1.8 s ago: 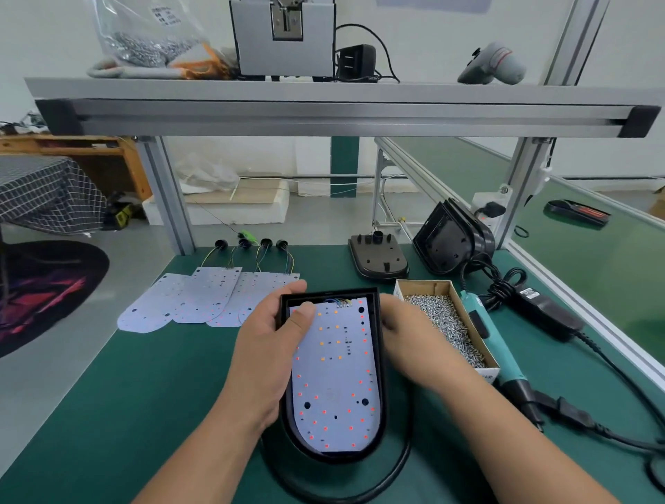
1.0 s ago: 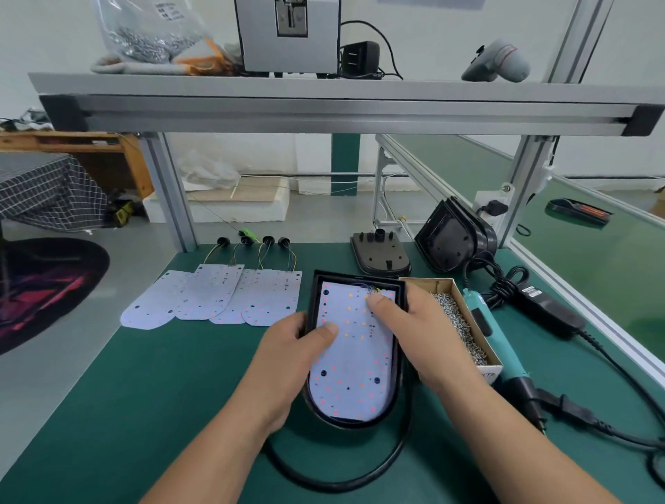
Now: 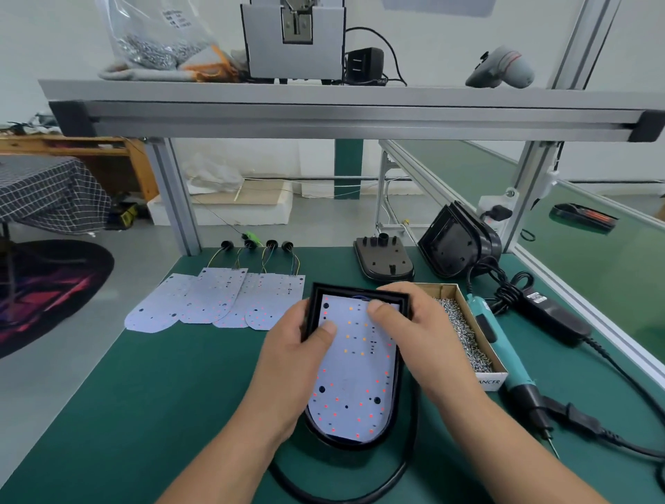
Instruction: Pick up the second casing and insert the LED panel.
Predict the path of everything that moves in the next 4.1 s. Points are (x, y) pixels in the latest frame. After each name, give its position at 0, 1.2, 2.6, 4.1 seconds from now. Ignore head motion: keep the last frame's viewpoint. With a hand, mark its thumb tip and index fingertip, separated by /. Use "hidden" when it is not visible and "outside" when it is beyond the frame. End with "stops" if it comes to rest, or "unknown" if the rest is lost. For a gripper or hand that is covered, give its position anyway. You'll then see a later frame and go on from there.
black lamp casing: (355, 366) (302, 352) (343, 401) (340, 391)
white LED panel: (354, 367) hidden (349, 465) (354, 465)
black cable with connector: (387, 486) (372, 426) (406, 464) (408, 445)
left hand: (330, 320)/(340, 306) (316, 326)/(330, 318) (349, 351)/(354, 321) (335, 341)/(335, 323)
right hand: (375, 303)/(369, 297) (375, 303)/(365, 298) (353, 329)/(363, 343) (360, 317)/(358, 319)

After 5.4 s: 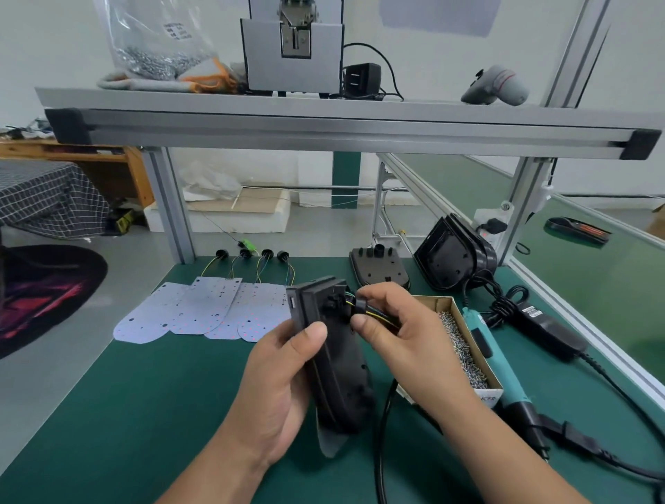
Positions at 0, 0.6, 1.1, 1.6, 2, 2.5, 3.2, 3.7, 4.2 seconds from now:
black lamp casing: (334, 355) (318, 354) (324, 356) (323, 367) (320, 366) (331, 366) (331, 367) (331, 370) (343, 371)
white LED panel: (330, 441) hidden hidden (300, 458) (297, 456) (301, 454) (306, 450) (306, 449) (322, 428)
black cable with connector: (380, 442) (356, 434) (360, 432) (357, 437) (354, 440) (356, 442) (360, 440) (357, 439) (353, 442)
left hand: (323, 333)/(334, 315) (330, 329)/(338, 303) (345, 345)/(340, 298) (340, 341)/(343, 312) (335, 335)/(345, 308) (353, 351)/(354, 312) (359, 368)/(337, 278) (355, 352)/(332, 282) (367, 349)/(336, 281)
right hand: (355, 319)/(357, 299) (364, 308)/(354, 294) (364, 310)/(361, 297) (355, 317)/(355, 298) (355, 315)/(355, 298) (365, 310)/(363, 296) (366, 314)/(362, 300) stops

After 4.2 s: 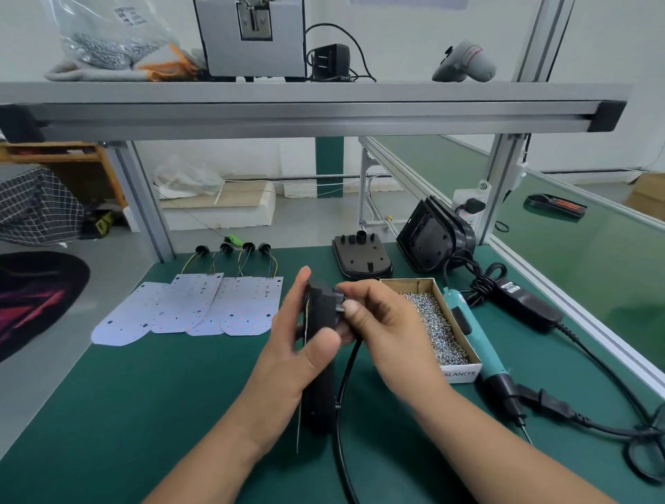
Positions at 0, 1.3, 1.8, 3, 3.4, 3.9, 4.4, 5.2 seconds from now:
black lamp casing: (320, 358) (308, 350) (311, 345) (331, 349) (333, 337) (313, 311) (324, 324) (330, 384)
white LED panel: (300, 416) (306, 358) (304, 355) (331, 355) (333, 345) (318, 318) (325, 327) (328, 385)
black cable with connector: (337, 426) (312, 486) (351, 479) (362, 485) (364, 487) (355, 466) (355, 467) (401, 496)
left hand: (340, 335)/(311, 269) (290, 302)/(308, 320) (301, 322)/(314, 327) (332, 376)/(334, 320) (335, 364)/(331, 317) (316, 327)/(304, 305) (314, 351)/(314, 311) (308, 321)/(310, 315)
right hand: (345, 302)/(334, 292) (377, 372)/(390, 358) (343, 308)/(336, 306) (341, 331)/(351, 263) (355, 328)/(343, 290) (336, 362)/(346, 285) (343, 311)/(349, 306) (335, 314)/(340, 319)

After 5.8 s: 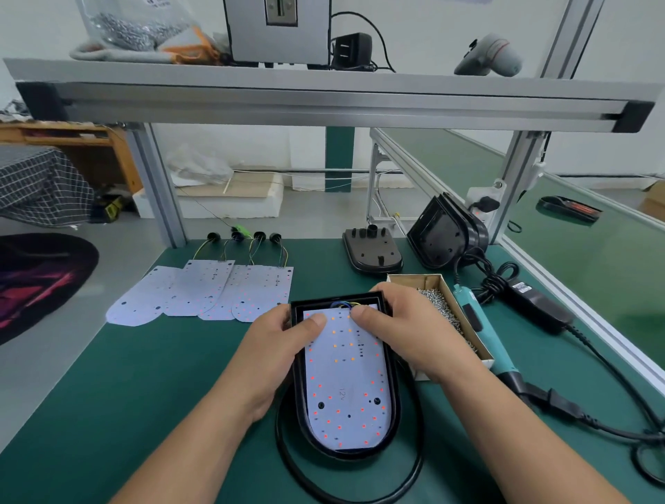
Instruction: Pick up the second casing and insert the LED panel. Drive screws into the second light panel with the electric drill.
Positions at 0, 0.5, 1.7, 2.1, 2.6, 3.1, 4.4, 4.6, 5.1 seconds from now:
black lamp casing: (344, 376) (360, 390) (387, 404) stops
white LED panel: (345, 377) (365, 391) (408, 412) stops
teal electric screwdriver: (490, 341) hidden (529, 299) (526, 280) (527, 278) (520, 276) (504, 265) (521, 261) (531, 262)
black cable with connector: (395, 496) (423, 487) stops
left hand: (319, 315)/(325, 311) (326, 333)/(313, 346) (341, 307)/(341, 291) (443, 334)/(436, 337) (432, 337)/(440, 344) (419, 289)/(425, 285) (413, 346)/(424, 344) (412, 353)/(421, 335) (414, 358)/(421, 340)
right hand: (355, 307)/(369, 319) (427, 284)/(433, 292) (522, 297)/(510, 309) (521, 279)/(501, 287) (527, 275)/(501, 281) (516, 275)/(495, 278) (538, 244)/(487, 244) (557, 238)/(507, 241) (580, 242)/(510, 241)

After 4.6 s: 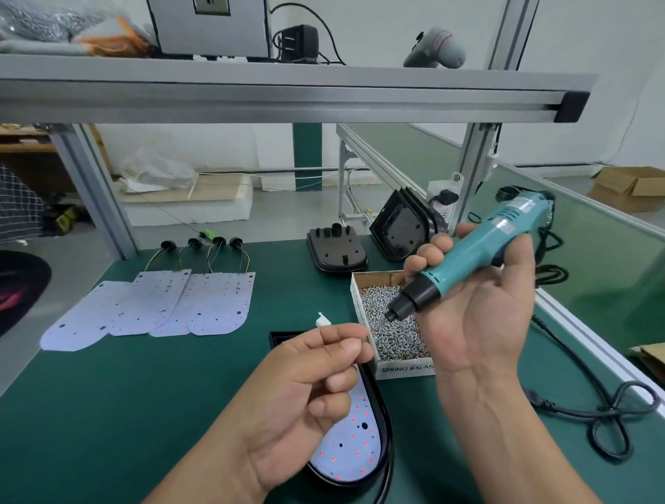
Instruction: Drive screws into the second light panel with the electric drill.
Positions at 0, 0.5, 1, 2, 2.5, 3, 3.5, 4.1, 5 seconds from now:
black lamp casing: (342, 418) (342, 418) (342, 418) (342, 418) (342, 418) (329, 407) (325, 408) (323, 409) (329, 413)
white LED panel: (349, 436) (349, 436) (349, 436) (349, 436) (349, 436) (325, 419) (316, 420) (309, 425) (312, 432)
teal electric screwdriver: (471, 255) (479, 255) (477, 256) (464, 256) (462, 266) (434, 303) (404, 313) (386, 324) (376, 329)
small silver screw: hidden (368, 343) (368, 344) (361, 338) (363, 344) (349, 414) (341, 434) (334, 444) (340, 448)
left hand: (365, 359)/(374, 338) (368, 363)/(375, 343) (368, 365)/(374, 345) (349, 355)/(357, 340) (307, 314)/(311, 314) (311, 365)/(302, 362) (312, 366)/(307, 366) (310, 364)/(304, 370) (315, 368)/(301, 377)
right hand: (503, 229)/(457, 235) (523, 233)/(458, 235) (520, 234)/(455, 236) (508, 235)/(444, 242) (499, 243)/(446, 250) (462, 286)/(401, 292) (425, 303)/(368, 310) (385, 335)/(338, 326) (346, 360)/(317, 327)

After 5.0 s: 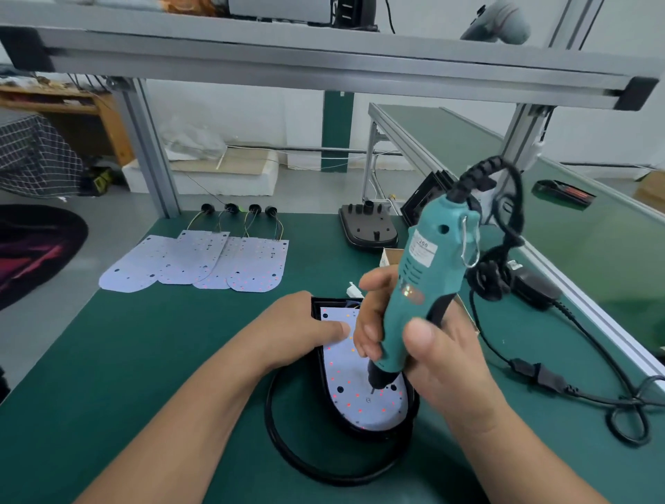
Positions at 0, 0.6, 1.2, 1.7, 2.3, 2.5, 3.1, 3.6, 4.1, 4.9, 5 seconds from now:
white LED panel: (356, 371) (381, 365) (381, 365) (381, 365) (381, 365) (381, 365) (381, 365) (381, 365) (381, 365) (366, 366) (367, 365)
teal electric screwdriver: (424, 286) (506, 279) (483, 248) (483, 250) (487, 252) (503, 252) (519, 249) (504, 252) (492, 262) (502, 249) (498, 249)
small silver screw: hidden hidden hidden hidden (382, 301) (389, 307) (404, 321) (406, 323) (401, 321) (392, 310) (393, 313)
left hand: (348, 329)/(333, 335) (318, 274)/(308, 291) (325, 253)/(336, 264) (361, 298)/(376, 289) (382, 305)/(385, 305) (380, 312)/(389, 311) (395, 327)/(402, 322) (396, 327)/(408, 322) (391, 312)/(408, 311) (353, 314)/(345, 316) (351, 317)/(347, 318)
right hand: (398, 307)/(364, 283) (527, 240)/(494, 251) (488, 207)/(476, 221) (498, 215)/(475, 222) (493, 209)/(468, 209) (507, 207)/(496, 216) (522, 210)/(515, 218) (501, 212)/(488, 216) (501, 219)/(486, 231) (480, 220)/(484, 227) (472, 223)/(481, 229)

